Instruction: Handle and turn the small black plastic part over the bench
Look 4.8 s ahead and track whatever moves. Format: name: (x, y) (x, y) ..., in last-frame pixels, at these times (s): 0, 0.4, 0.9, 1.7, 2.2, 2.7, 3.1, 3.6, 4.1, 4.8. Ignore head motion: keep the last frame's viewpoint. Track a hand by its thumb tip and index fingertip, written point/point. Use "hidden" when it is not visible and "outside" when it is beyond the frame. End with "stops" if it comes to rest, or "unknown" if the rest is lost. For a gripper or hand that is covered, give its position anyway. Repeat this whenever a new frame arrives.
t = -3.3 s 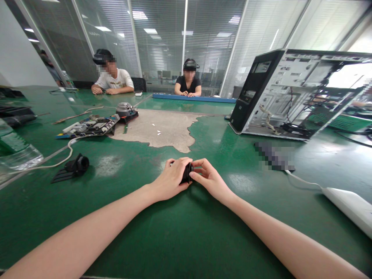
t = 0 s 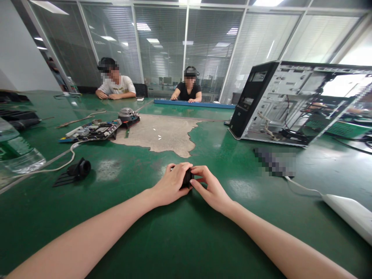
left hand: (189, 187)/(195, 168) (189, 186)/(194, 168) (188, 187)/(194, 168) (190, 186)/(194, 168) (189, 187)/(194, 168) (190, 186)/(194, 167) (190, 187)/(195, 168) (189, 197)/(194, 158) (193, 200)/(191, 169) (192, 193)/(188, 171)
right hand: (193, 182)/(191, 174) (193, 182)/(190, 172) (192, 183)/(190, 172) (193, 180)/(191, 172) (192, 182)/(192, 173) (190, 179)/(192, 173) (189, 184)/(193, 175) (188, 187)/(191, 175) (187, 191)/(190, 177) (189, 185)/(192, 179)

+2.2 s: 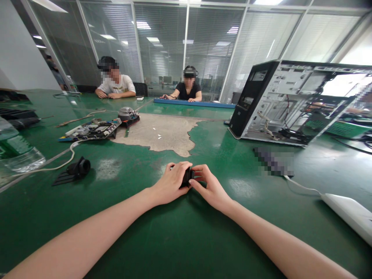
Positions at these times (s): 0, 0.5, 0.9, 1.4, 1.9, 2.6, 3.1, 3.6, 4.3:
left hand: (188, 186)/(194, 167) (190, 185)/(194, 166) (189, 186)/(195, 167) (189, 196)/(194, 157) (193, 199)/(191, 168) (191, 192)/(188, 170) (184, 189)/(193, 168) (186, 190)/(193, 168) (190, 179)/(188, 170)
right hand: (192, 181)/(191, 172) (190, 178)/(192, 172) (189, 182)/(193, 174) (188, 185)/(191, 174) (186, 190)/(190, 176) (189, 184)/(192, 178) stops

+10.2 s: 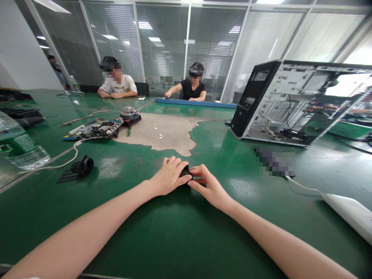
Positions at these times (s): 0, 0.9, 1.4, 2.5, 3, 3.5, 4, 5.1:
left hand: (191, 177)/(188, 168) (192, 177)/(188, 169) (190, 196)/(191, 165) (188, 192)/(190, 166) (189, 193)/(190, 166) (189, 193)/(190, 167) (188, 193)/(190, 166) (190, 195)/(191, 169)

